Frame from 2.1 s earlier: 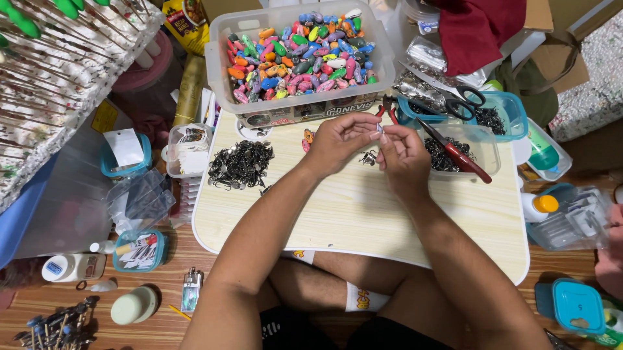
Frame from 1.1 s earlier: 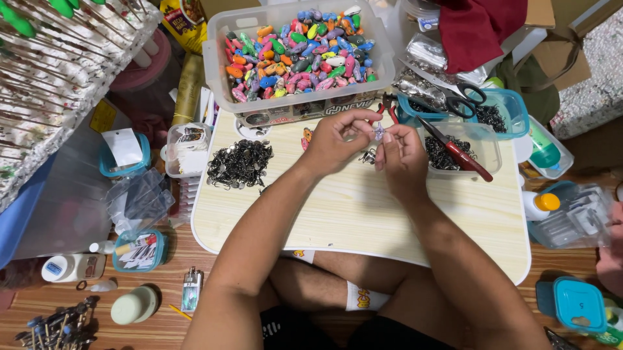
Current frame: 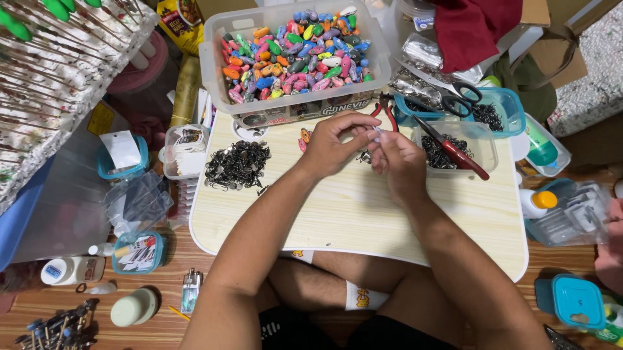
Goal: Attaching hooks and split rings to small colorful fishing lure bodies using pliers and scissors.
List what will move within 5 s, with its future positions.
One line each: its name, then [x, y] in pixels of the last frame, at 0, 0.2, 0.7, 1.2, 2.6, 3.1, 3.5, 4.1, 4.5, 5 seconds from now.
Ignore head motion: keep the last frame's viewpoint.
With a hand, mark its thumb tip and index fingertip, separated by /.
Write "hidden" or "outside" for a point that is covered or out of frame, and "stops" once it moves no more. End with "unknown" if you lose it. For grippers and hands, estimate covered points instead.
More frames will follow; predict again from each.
small lavender lure body: [377, 134] [376, 131] [377, 129] [377, 134] [373, 129] [374, 132] [372, 136] [373, 135] [361, 157] [358, 168]
left hand: [376, 137]/[378, 124] [372, 131]/[374, 119] [378, 136]/[380, 123] [378, 142]/[377, 125] [367, 120]/[377, 108] [370, 125]/[377, 117] [372, 127]/[374, 121] [371, 131]/[373, 126] [361, 153]/[362, 146] [359, 163]/[360, 161]
right hand: [387, 136]/[374, 136] [394, 133]/[376, 130] [383, 136]/[376, 129] [382, 137]/[376, 139] [375, 144]/[380, 136] [374, 145]/[376, 140] [370, 145]/[368, 142] [368, 139]/[371, 135] [360, 160]/[357, 163] [357, 169]/[355, 173]

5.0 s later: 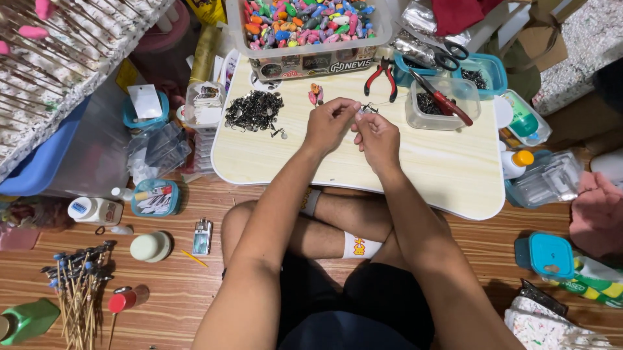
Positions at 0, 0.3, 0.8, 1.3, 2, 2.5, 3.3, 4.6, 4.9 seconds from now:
small lavender lure body: [358, 115] [357, 113] [351, 108] [345, 118] [351, 110] [356, 103] [359, 108] [365, 109] [364, 106]
left hand: [359, 109]/[360, 108] [361, 106]/[362, 108] [350, 98]/[353, 104] [339, 94]/[344, 101] [352, 100]/[354, 104] [354, 101]/[354, 90] [356, 109]/[357, 99] [360, 114]/[362, 109] [366, 117]/[362, 102]
right hand: [358, 116]/[355, 121] [356, 116]/[353, 119] [352, 119]/[350, 124] [349, 134]/[347, 141] [354, 117]/[349, 122] [365, 110]/[365, 105] [364, 110]/[363, 108] [375, 109]/[371, 110] [372, 111]/[369, 110]

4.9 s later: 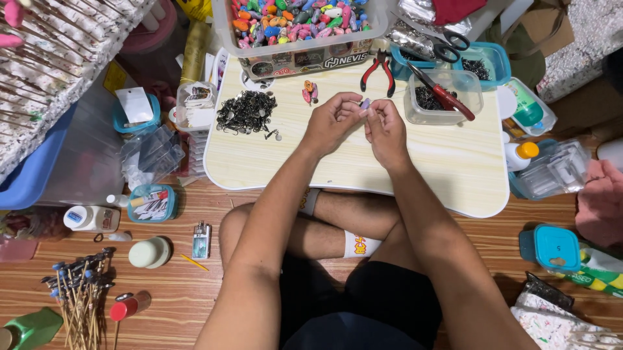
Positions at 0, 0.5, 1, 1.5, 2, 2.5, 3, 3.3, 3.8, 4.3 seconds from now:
left hand: [367, 115]/[363, 100] [365, 115]/[367, 99] [368, 120]/[371, 104] [364, 118]/[366, 109] [364, 117]/[364, 109] [356, 103]/[359, 101] [363, 111]/[366, 101] [360, 107]/[362, 98] [356, 102]/[363, 91] [354, 102]/[360, 90]

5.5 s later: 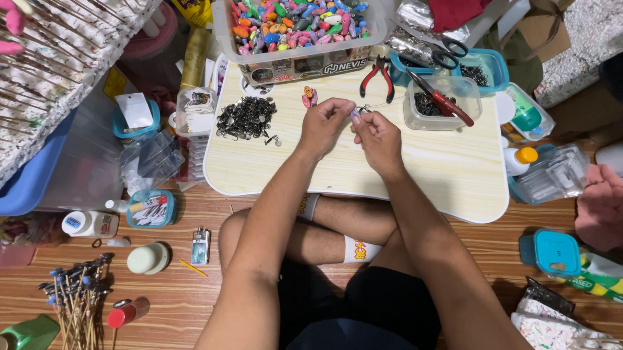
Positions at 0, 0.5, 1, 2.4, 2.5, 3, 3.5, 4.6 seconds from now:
small lavender lure body: [354, 114] [348, 113] [355, 113] [359, 110] [359, 111] [350, 100] [342, 84] [354, 46]
left hand: [354, 105]/[355, 105] [346, 99]/[349, 103] [353, 104]/[355, 104] [344, 99]/[357, 98] [343, 98]/[357, 99] [352, 102]/[350, 89] [351, 90]/[341, 76] [343, 41]/[354, 31]
right hand: [357, 119]/[355, 122] [351, 126]/[351, 131] [357, 122]/[356, 125] [356, 123]/[361, 123] [356, 122]/[361, 123] [363, 122]/[371, 118] [374, 114]/[381, 95] [365, 68]/[363, 58]

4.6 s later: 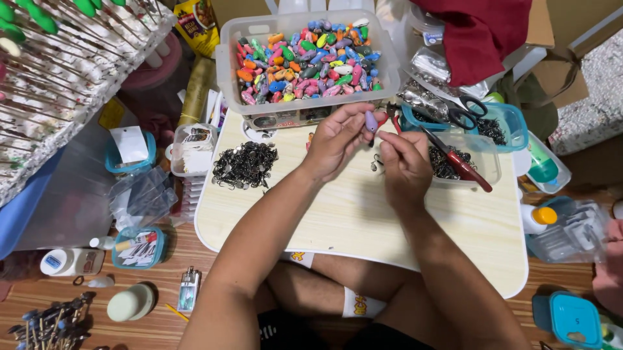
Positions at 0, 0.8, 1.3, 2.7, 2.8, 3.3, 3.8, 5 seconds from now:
small lavender lure body: [371, 121] [368, 122] [369, 123] [366, 115] [366, 116] [365, 115] [370, 124] [347, 99]
black-handled scissors: [449, 99] [449, 99] [449, 99] [449, 99] [449, 99] [449, 99] [455, 100] [369, 144]
left hand: [360, 115]/[372, 103] [356, 112]/[367, 106] [356, 111]/[365, 106] [365, 122]/[365, 94] [365, 123]/[365, 93] [366, 122]/[368, 99] [371, 126]/[373, 115] [336, 98]/[343, 81]
right hand: [382, 145]/[380, 134] [384, 150]/[389, 134] [393, 144]/[389, 130] [371, 148]/[370, 140] [370, 150]/[370, 141] [391, 142]/[392, 136] [475, 122]/[483, 111] [371, 175]/[366, 184]

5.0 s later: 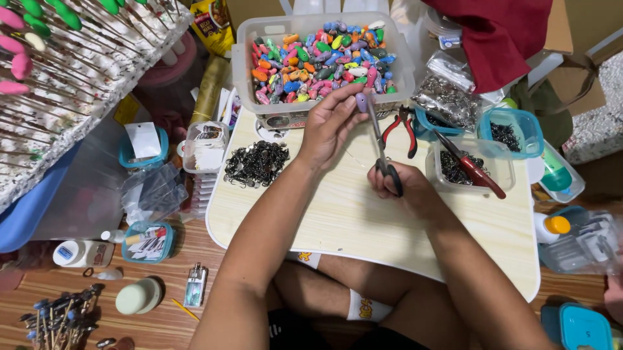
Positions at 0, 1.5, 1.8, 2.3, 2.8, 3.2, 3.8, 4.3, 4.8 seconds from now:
small lavender lure body: [361, 102] [353, 101] [353, 102] [352, 100] [351, 101] [350, 100] [359, 121] [359, 126] [362, 129]
left hand: [351, 101]/[358, 85] [345, 99]/[353, 83] [345, 98]/[354, 83] [344, 98]/[351, 83] [344, 98]/[351, 82] [342, 96]/[348, 81] [354, 111]/[359, 101] [358, 115]/[359, 104] [363, 121]/[363, 107]
right hand: [382, 178]/[377, 186] [378, 179]/[380, 194] [376, 179]/[382, 192] [380, 177]/[384, 192] [382, 177]/[384, 191] [391, 175]/[391, 191] [381, 166]/[408, 169] stops

